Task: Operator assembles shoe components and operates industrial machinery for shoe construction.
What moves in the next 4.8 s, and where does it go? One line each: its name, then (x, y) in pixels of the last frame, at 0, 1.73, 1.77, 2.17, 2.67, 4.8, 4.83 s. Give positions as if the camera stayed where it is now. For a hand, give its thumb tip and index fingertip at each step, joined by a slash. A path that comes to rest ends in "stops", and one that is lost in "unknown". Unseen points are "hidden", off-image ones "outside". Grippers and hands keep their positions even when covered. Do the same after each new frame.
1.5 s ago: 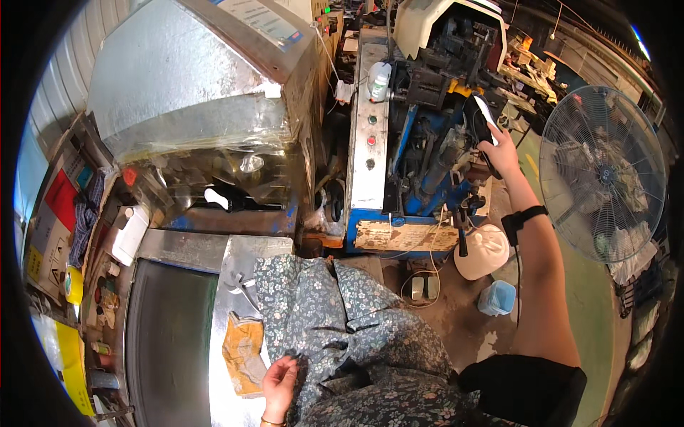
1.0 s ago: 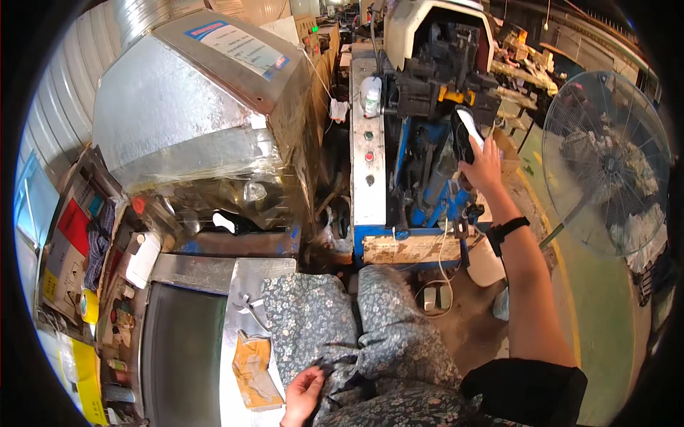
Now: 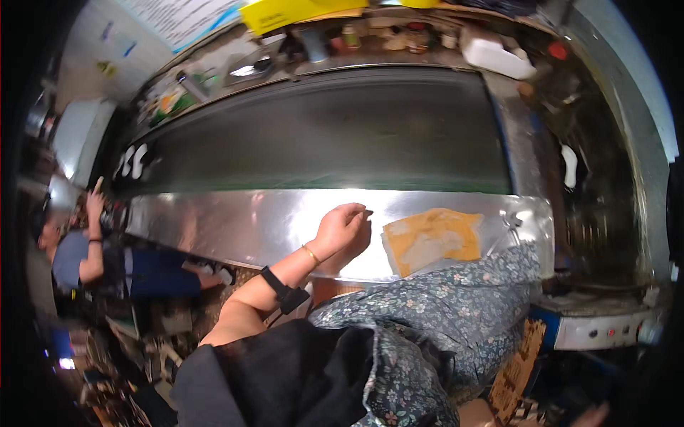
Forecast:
black shoe with white insole: hidden (302, 153) (302, 153) hidden hidden (319, 137) (319, 136)
left hand: (364, 219)/(367, 213) (473, 258)/(485, 243) (473, 257)/(486, 242) (459, 286)/(465, 279) (465, 329)/(476, 328) (300, 154)/(284, 139) (305, 155)/(289, 142)

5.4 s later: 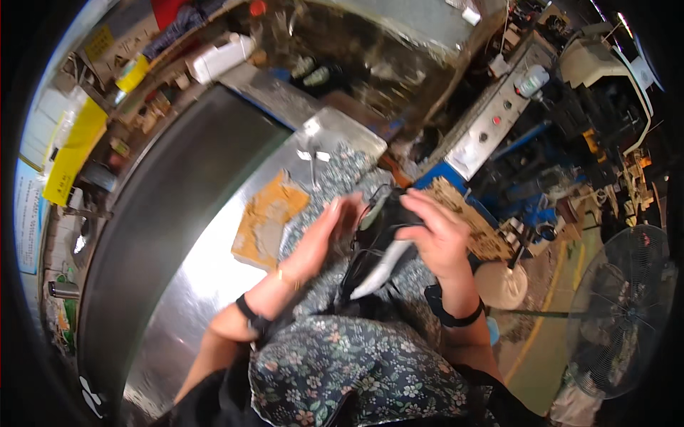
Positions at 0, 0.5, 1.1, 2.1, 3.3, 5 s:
black shoe with white insole: (376, 243) (369, 243) (367, 245) (356, 241) (594, 177) (591, 153)
left hand: (340, 203)/(367, 204) (366, 214)/(369, 190) (370, 220)/(369, 202) (340, 172)/(337, 204) (340, 269)/(346, 255) (346, 254)/(348, 247)
right hand: (395, 233)/(406, 202) (382, 244)/(378, 227) (371, 239)/(382, 230) (386, 192)/(368, 220) (582, 187)/(594, 178) (580, 159)/(592, 150)

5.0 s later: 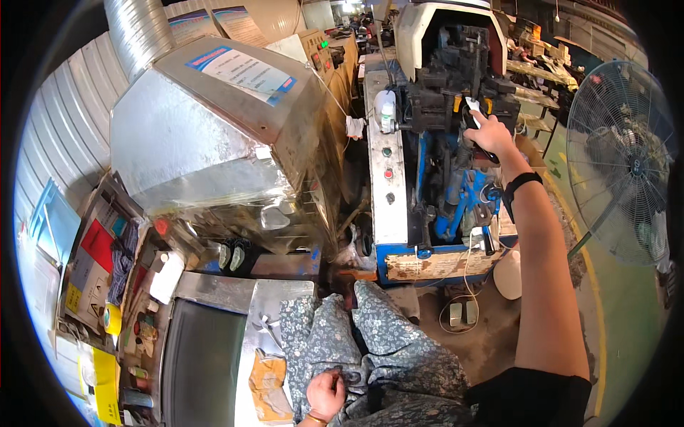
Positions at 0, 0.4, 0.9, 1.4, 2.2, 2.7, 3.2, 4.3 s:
black shoe with white insole: (473, 117) (473, 111) (474, 112) (471, 114) hidden hidden (343, 311) (323, 396)
left hand: (340, 380)/(338, 375) (339, 382)/(336, 377) (338, 383)/(336, 378) (340, 379)/(339, 372) (347, 369)/(344, 366) (353, 367)/(349, 363) (288, 346)/(310, 339) (298, 363)/(319, 355)
right hand: (469, 135)/(474, 111) (469, 131)/(475, 106) (472, 132)/(477, 107) (465, 120)/(467, 103) (299, 293)/(285, 268) (355, 237)/(352, 207) (371, 355)/(361, 317) (298, 362)/(284, 361)

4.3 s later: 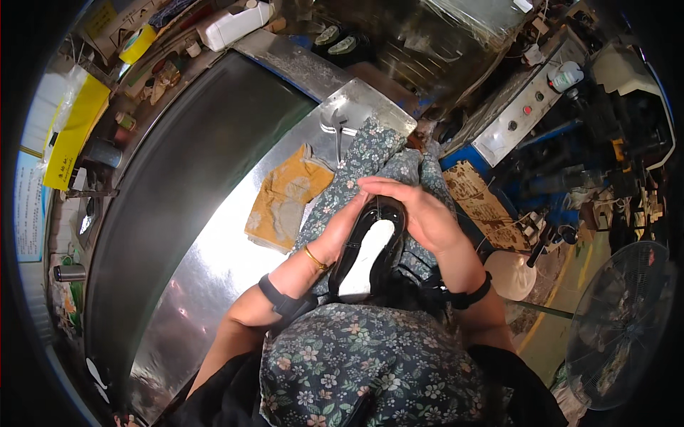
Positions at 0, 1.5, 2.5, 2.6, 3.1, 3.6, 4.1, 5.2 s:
black shoe with white insole: (370, 250) (379, 63) stops
yellow-orange cloth: (286, 197) (294, 199) (247, 232) (276, 200) (258, 231) (169, 344) (290, 173) (286, 176)
left hand: (360, 192)/(385, 199) (312, 220)/(308, 188) (275, 243)/(254, 221) (310, 209)/(293, 185) (275, 231)/(271, 213) (159, 334)/(155, 339) (317, 169)/(303, 150) (265, 216)/(264, 198)
right hand: (402, 196)/(373, 182) (370, 213)/(363, 207) (343, 194)/(340, 191) (346, 195)/(342, 191) (354, 195)/(352, 190) (348, 192)/(345, 187) (341, 181)/(338, 169) (358, 166)/(354, 152)

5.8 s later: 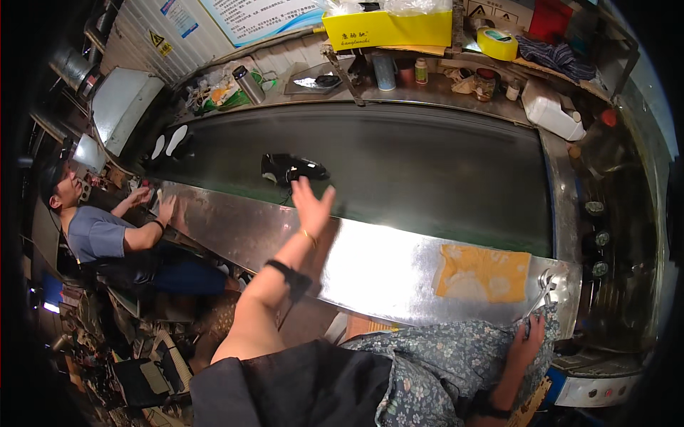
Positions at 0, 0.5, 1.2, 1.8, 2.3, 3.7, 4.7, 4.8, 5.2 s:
black shoe with white insole: (293, 169) (324, 168) (500, 415) (489, 387) (492, 386) (493, 379) (545, 420) hidden hidden
left hand: (333, 192)/(302, 177) (328, 185)/(306, 177) (512, 406)/(546, 375) (505, 371)/(520, 355) (510, 370)/(524, 352) (528, 340)/(519, 352) (513, 370)/(528, 357) (486, 384)/(498, 379) (471, 380)/(481, 378)
right hand: (523, 328)/(532, 318) (517, 351)/(527, 340) (526, 388)/(536, 378) (502, 381)/(479, 373) (488, 388)/(495, 383) (521, 372)/(498, 377) outside/(539, 418) outside unknown

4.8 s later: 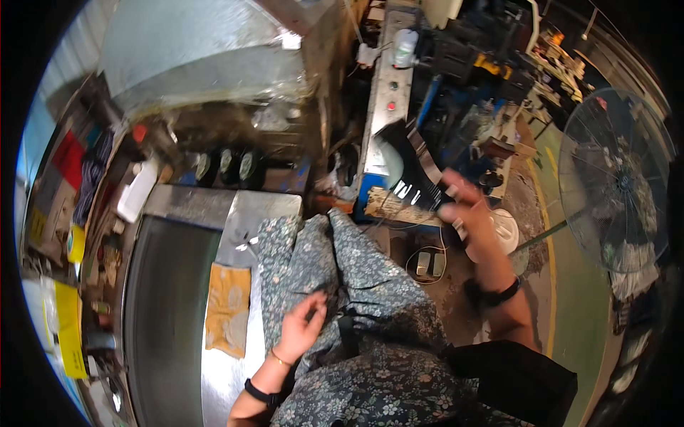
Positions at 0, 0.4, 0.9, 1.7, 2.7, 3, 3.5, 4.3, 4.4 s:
black shoe with white insole: (413, 168) (507, 96) (507, 103) (514, 122) (499, 107) (496, 106) (492, 84) (495, 78) (495, 77)
right hand: (445, 217)/(443, 177) (508, 122)/(513, 99) (502, 122)/(508, 101) (512, 120)/(513, 106) (491, 136)/(499, 110) (491, 130)/(499, 107) (483, 103)/(491, 84) (490, 96)/(496, 77) (491, 96)/(497, 77)

